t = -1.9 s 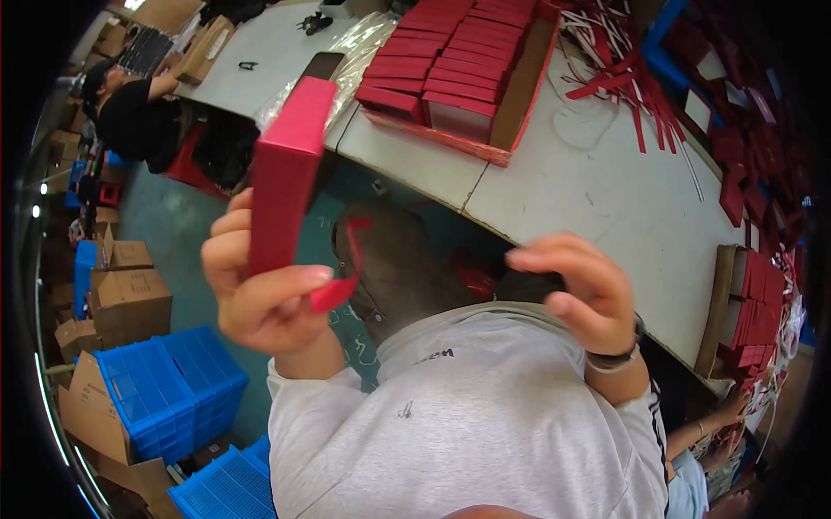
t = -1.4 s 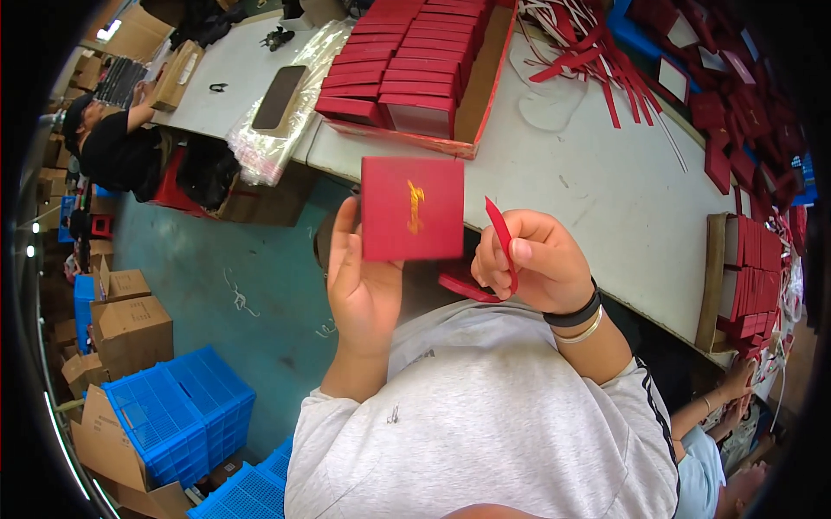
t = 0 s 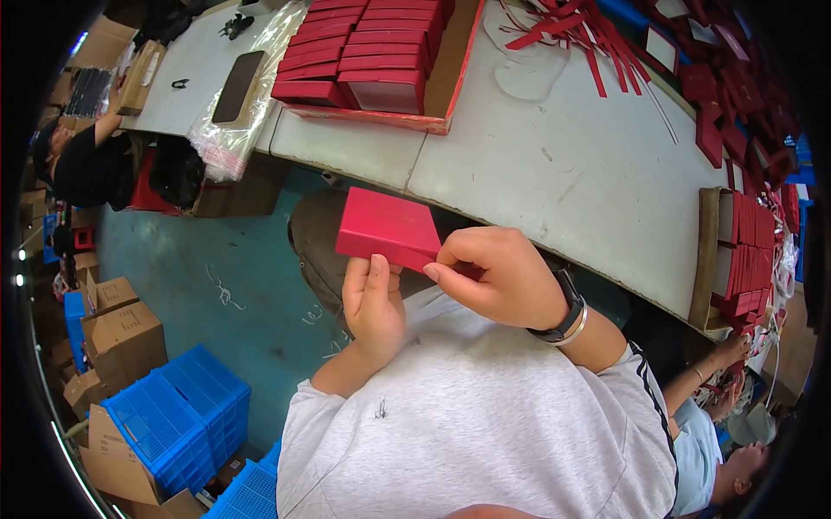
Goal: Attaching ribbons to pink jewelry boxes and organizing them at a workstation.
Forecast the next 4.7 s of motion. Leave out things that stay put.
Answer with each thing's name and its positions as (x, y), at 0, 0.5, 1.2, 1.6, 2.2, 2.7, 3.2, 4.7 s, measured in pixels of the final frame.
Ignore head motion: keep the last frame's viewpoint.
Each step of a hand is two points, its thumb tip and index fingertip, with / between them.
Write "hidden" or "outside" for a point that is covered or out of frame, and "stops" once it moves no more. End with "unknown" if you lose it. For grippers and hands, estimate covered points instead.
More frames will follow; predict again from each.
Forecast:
pink jewelry box lid with gold lettering: (388, 228) (387, 233) (328, 231) (249, 238) (305, 228) (352, 239) (389, 252) (363, 228)
red ribbon strip: (435, 265) (435, 266) (423, 251) (377, 234) (414, 226) (434, 218) (453, 249) (462, 207)
left hand: (367, 258)/(385, 233) (370, 260)/(384, 229) (352, 261)/(327, 239) (251, 258)/(238, 237) (267, 276)/(272, 243) (292, 272)/(317, 241) (313, 256)/(348, 236) (297, 237)/(309, 238)
right hand: (434, 272)/(451, 274) (434, 273)/(452, 275) (437, 268)/(429, 248) (478, 223)/(489, 221) (502, 178)/(513, 180) (491, 173)/(500, 174) (458, 195)/(460, 202) (527, 181)/(524, 182)

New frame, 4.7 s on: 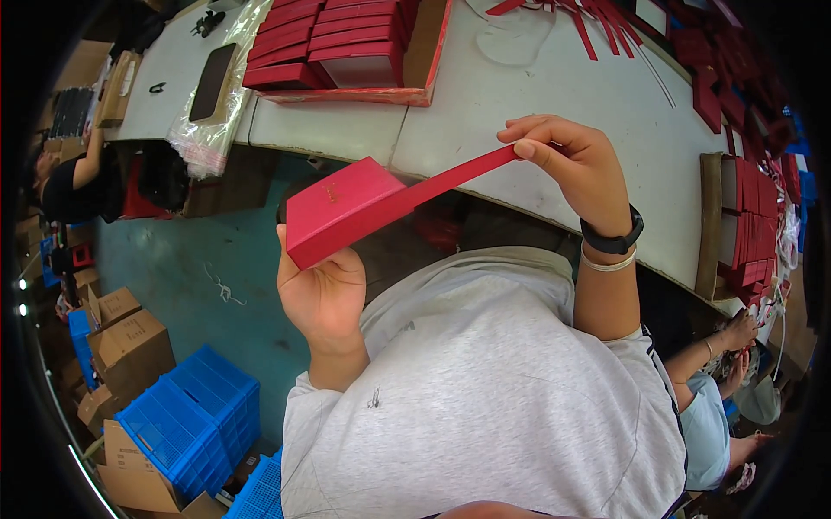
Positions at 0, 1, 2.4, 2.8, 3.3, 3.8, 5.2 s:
pink jewelry box lid with gold lettering: (344, 210) (355, 233) (344, 226) (358, 226) (356, 230) (378, 219) (282, 311)
red ribbon strip: (448, 179) (428, 224) (411, 214) (418, 224) (414, 226) (421, 230) (399, 239)
left hand: (277, 226)/(288, 226) (289, 237)/(301, 225) (278, 289)/(305, 223) (290, 285)/(321, 223) (285, 285)/(317, 229) (285, 241)/(333, 205) (375, 279)/(325, 263)
right hand: (517, 147)/(515, 149) (451, 156)/(445, 169) (434, 199)/(441, 187) (460, 204)/(469, 197) (449, 200)/(457, 193) (445, 218)/(451, 211) (448, 222)/(427, 203)

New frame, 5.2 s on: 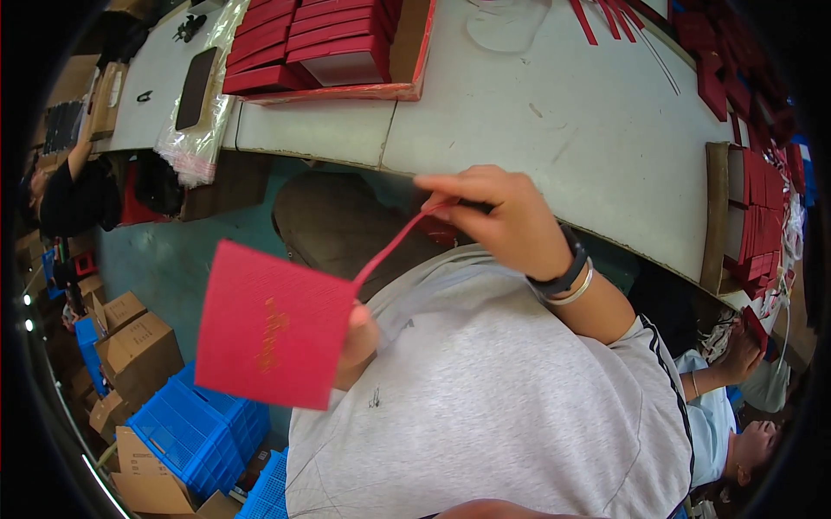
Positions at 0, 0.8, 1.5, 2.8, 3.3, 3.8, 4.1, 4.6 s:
pink jewelry box lid with gold lettering: (274, 327) (338, 211) (362, 209) (365, 208) (364, 210) (374, 206) (382, 212) (369, 191)
red ribbon strip: (390, 247) (404, 207) (405, 203) (417, 191) (413, 194) (425, 189) (423, 207) (413, 214)
left hand: (366, 290)/(314, 276) (297, 255)/(312, 211) (302, 240)/(331, 205) (304, 238)/(329, 212) (302, 238)/(330, 211) (305, 240)/(339, 198) (308, 238)/(341, 207) (286, 246)/(321, 225)
right hand: (441, 225)/(418, 207) (454, 158)/(452, 159) (442, 160)/(437, 164) (457, 155)/(452, 154) unknown

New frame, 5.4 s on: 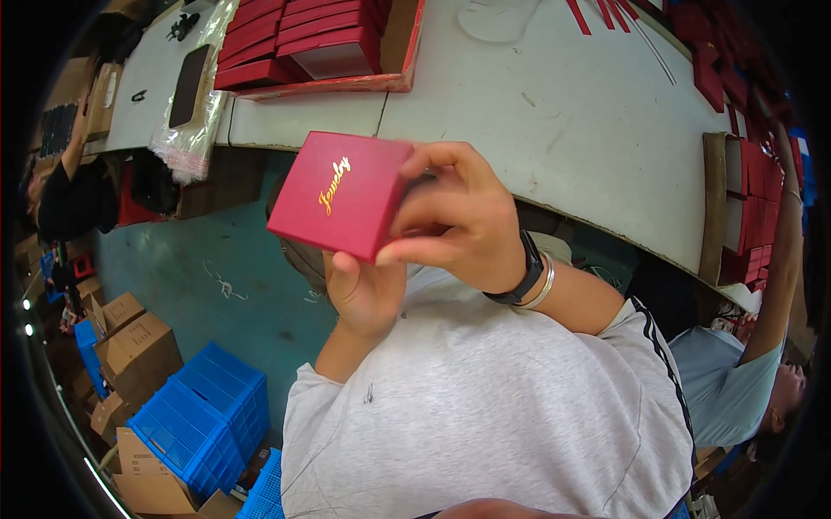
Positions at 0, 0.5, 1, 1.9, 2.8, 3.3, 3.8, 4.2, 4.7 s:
pink jewelry box lid with gold lettering: (340, 193) (352, 196) (361, 189) (345, 49) (324, 68) (324, 68) (326, 69) (337, 96) (337, 96)
red ribbon strip: (388, 214) (397, 208) (381, 213) (348, 34) hidden hidden hidden hidden hidden
cardboard tray of pink box lids: (319, 36) (319, 36) (319, 36) (319, 36) (319, 36) (319, 36) outside (343, 7) (343, 7)
left hand: (322, 270)/(343, 193) (324, 266)/(346, 185) (297, 246)/(340, 176) (335, 132)/(318, 114) (326, 85)/(283, 56) (241, 86)/(243, 80) (249, 90)/(256, 83) (248, 140)/(233, 136) (448, 161)/(441, 166)
right hand: (390, 263)/(403, 224) (383, 240)/(427, 147) (402, 216)/(389, 149) (393, 41)/(370, 17) (344, 106)/(344, 29) (314, 49)/(385, 14) (327, 70)/(391, 15) (386, 63)/(398, 39) (674, 13)/(696, 23)

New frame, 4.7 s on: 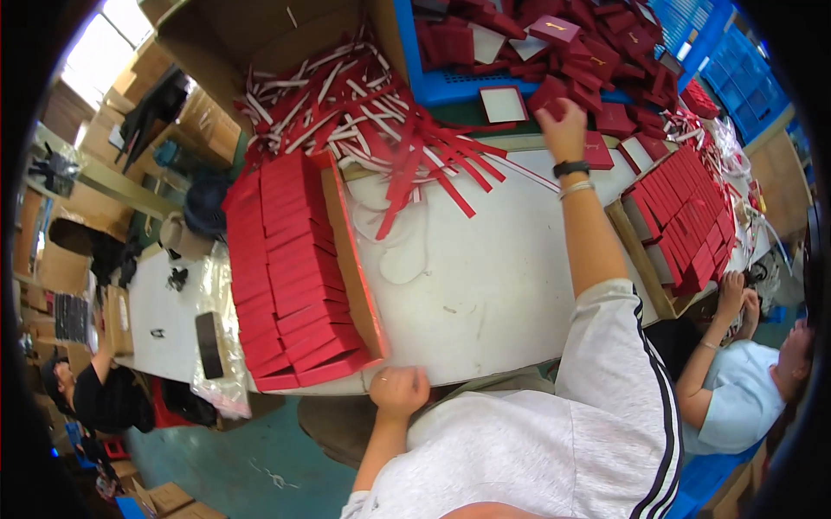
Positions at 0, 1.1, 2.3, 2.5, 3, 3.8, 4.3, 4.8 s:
pink jewelry box lid with gold lettering: (551, 99) (454, 385) (414, 385) (412, 385) (455, 404) (421, 394) (420, 396) (411, 404)
red ribbon strip: hidden hidden (453, 357) (448, 354) (467, 376) (428, 365) stops
white ribbon backing strip: hidden hidden (449, 359) (444, 356) (463, 378) (426, 366) stops
left hand: (417, 368)/(413, 373) (431, 402)/(439, 394) (447, 406)/(447, 395) (438, 408)/(440, 404) (475, 438)/(471, 432) (441, 432)/(438, 427) (438, 435)/(436, 431) (426, 435)/(424, 431)
right hand: (539, 111)/(559, 101) (482, 377)/(454, 358) (464, 388)/(460, 383) (453, 399)/(448, 393) (308, 219)/(288, 173) (286, 173)/(250, 175) (281, 178)/(238, 187) (448, 440)/(420, 418)

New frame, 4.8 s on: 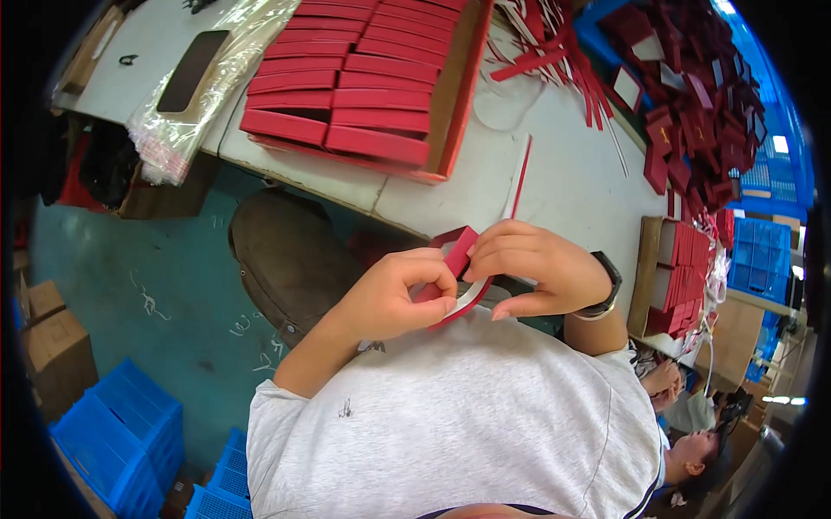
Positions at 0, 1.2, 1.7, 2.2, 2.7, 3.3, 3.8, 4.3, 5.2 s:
pink jewelry box lid with gold lettering: (449, 257) (402, 266) (388, 254) (443, 278) (314, 120) hidden hidden (757, 183) (620, 181)
red ribbon strip: (510, 221) (550, 270) (497, 277) (557, 269) (426, 316) (631, 74) (702, 275) (677, 328) (610, 287)
white ribbon backing strip: (505, 215) (550, 266) (497, 271) (557, 264) (480, 372) hidden hidden hidden hidden
left hand: (448, 307)/(445, 300) (435, 305)/(435, 300) (423, 295)/(419, 290) (455, 326)/(459, 321) (296, 150)/(307, 141) unknown
right hand: (489, 321)/(470, 277) (462, 311)/(460, 299) (543, 291)/(553, 267) (478, 329)/(484, 320) (507, 389)/(503, 391) (577, 301)/(577, 304) (558, 254)/(559, 257) (601, 254)/(590, 251) (627, 310)/(608, 313)

